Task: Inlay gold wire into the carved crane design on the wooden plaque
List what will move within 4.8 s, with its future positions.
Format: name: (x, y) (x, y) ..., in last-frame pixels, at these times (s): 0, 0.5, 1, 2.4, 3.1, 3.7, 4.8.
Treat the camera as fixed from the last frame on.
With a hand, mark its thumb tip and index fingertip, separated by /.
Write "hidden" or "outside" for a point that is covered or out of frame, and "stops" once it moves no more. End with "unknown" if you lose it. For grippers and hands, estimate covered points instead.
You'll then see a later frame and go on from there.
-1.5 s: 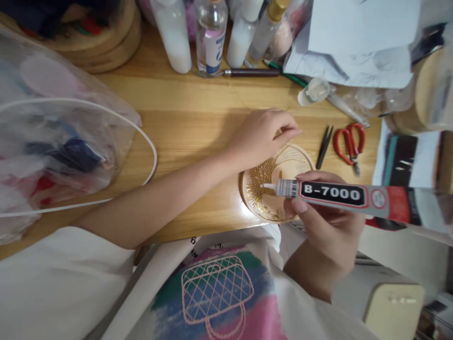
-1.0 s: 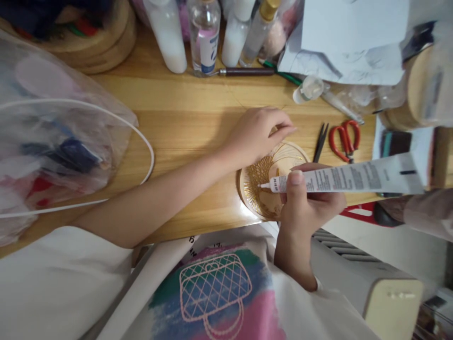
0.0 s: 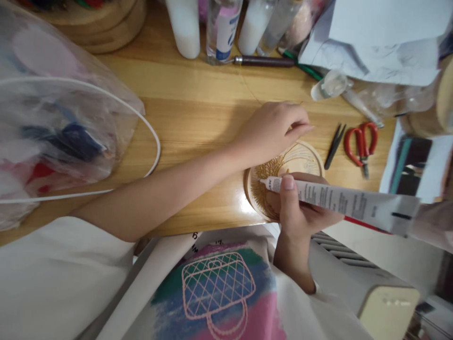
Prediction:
B-7000 glue tube: (340, 200) (341, 201) (339, 200) (333, 199) (337, 202) (357, 206) hidden
right hand: (281, 179)/(285, 177) (282, 179)/(284, 177) (280, 179)/(282, 177) (277, 179)/(279, 176) (282, 178)/(283, 178) (302, 178)/(296, 180) unknown

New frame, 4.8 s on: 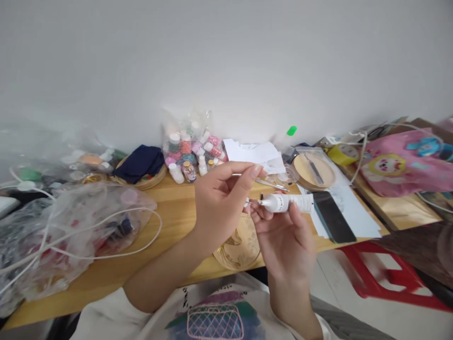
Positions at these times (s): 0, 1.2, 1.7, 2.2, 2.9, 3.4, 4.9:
B-7000 glue tube: (287, 203) (291, 207) (307, 213) (297, 206) (208, 193) stops
black tweezers: hidden hidden hidden hidden (263, 204) (262, 205) (246, 227)
small white glue cap: (247, 201) hidden hidden hidden hidden hidden (182, 191)
left hand: (259, 166)/(263, 173) (265, 167)/(271, 173) (259, 169)/(267, 173) (246, 172)/(251, 175) (199, 180)/(200, 185) (210, 188)/(210, 194) (200, 197)/(201, 232)
right hand: (292, 201)/(275, 205) (297, 207)/(281, 207) (296, 210)/(286, 209) (269, 202)/(268, 197) (259, 203)/(255, 201) (262, 202)/(261, 199) (228, 231)/(227, 214)

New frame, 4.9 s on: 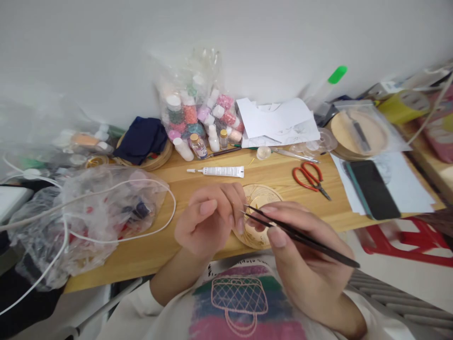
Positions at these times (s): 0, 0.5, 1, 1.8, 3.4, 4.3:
black tweezers: (301, 236) (299, 238) (305, 241) (322, 254) hidden (347, 252)
short piece of gold wire: (244, 211) (243, 211) (251, 214) (264, 215) (263, 206) (285, 213)
left hand: (223, 191)/(226, 232) (218, 208)/(239, 243) (235, 213)/(245, 246) (253, 205)/(269, 237) (266, 190)/(252, 222) (279, 215)/(286, 245)
right hand: (263, 229)/(265, 213) (266, 230)/(269, 217) (281, 231)/(279, 222) (288, 237)/(288, 223) unknown

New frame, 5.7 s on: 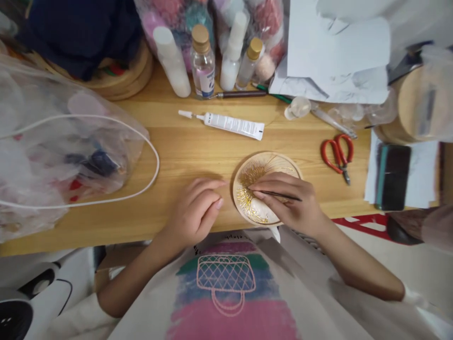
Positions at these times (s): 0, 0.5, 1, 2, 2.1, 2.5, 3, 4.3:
black tweezers: (277, 195) (271, 197) (271, 199) (272, 198) (272, 198) (271, 198) (273, 197) (320, 152)
left hand: (218, 200)/(221, 207) (221, 203)/(222, 209) (221, 203)/(225, 208) (222, 203)/(223, 209) (222, 203)/(223, 209) (221, 203)/(223, 209) (223, 204)/(223, 209) (290, 247)/(297, 233)
right hand: (257, 194)/(249, 192) (253, 198)/(245, 193) (253, 199)/(243, 194) (254, 198)/(244, 194) (254, 199)/(244, 194) (256, 199)/(245, 195) (257, 199)/(246, 194) (297, 145)/(300, 137)

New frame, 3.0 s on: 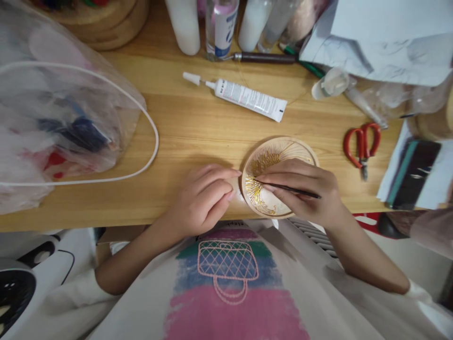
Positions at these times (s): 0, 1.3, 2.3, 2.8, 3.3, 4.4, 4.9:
black tweezers: (289, 189) (357, 139) (291, 151) (288, 152) stops
left hand: (230, 192)/(230, 198) (294, 239)/(301, 225) (301, 231)/(298, 220) (301, 230)/(298, 220) (302, 229)/(298, 220) (302, 227)/(302, 217) (302, 228)/(303, 217)
right hand: (269, 189)/(258, 183) (330, 129)/(336, 119) (263, 152)/(262, 146) stops

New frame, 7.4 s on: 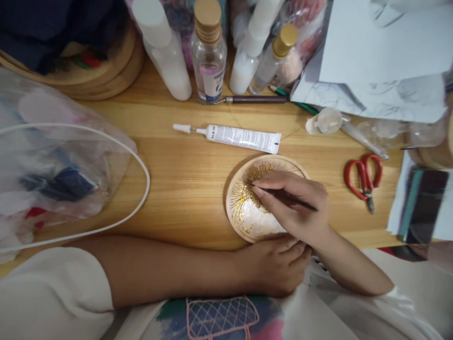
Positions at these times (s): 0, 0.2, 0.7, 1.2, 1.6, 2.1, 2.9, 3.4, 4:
black tweezers: (284, 195) (284, 196) (284, 195) (285, 195) (285, 195) (306, 188) (322, 170) (326, 170) (303, 199)
left hand: (307, 272)/(307, 255) (308, 272)/(308, 253) (307, 272)/(308, 254) (306, 274)/(307, 254) (307, 273)/(309, 254) (309, 276)/(307, 257) (226, 207)/(228, 203) stops
right hand: (257, 193)/(255, 191) (257, 192)/(255, 190) (258, 192)/(255, 190) (258, 192)/(256, 190) (259, 192)/(256, 190) (273, 180)/(276, 180) (285, 162)/(291, 170) (287, 161)/(292, 168) (269, 189)/(270, 190)

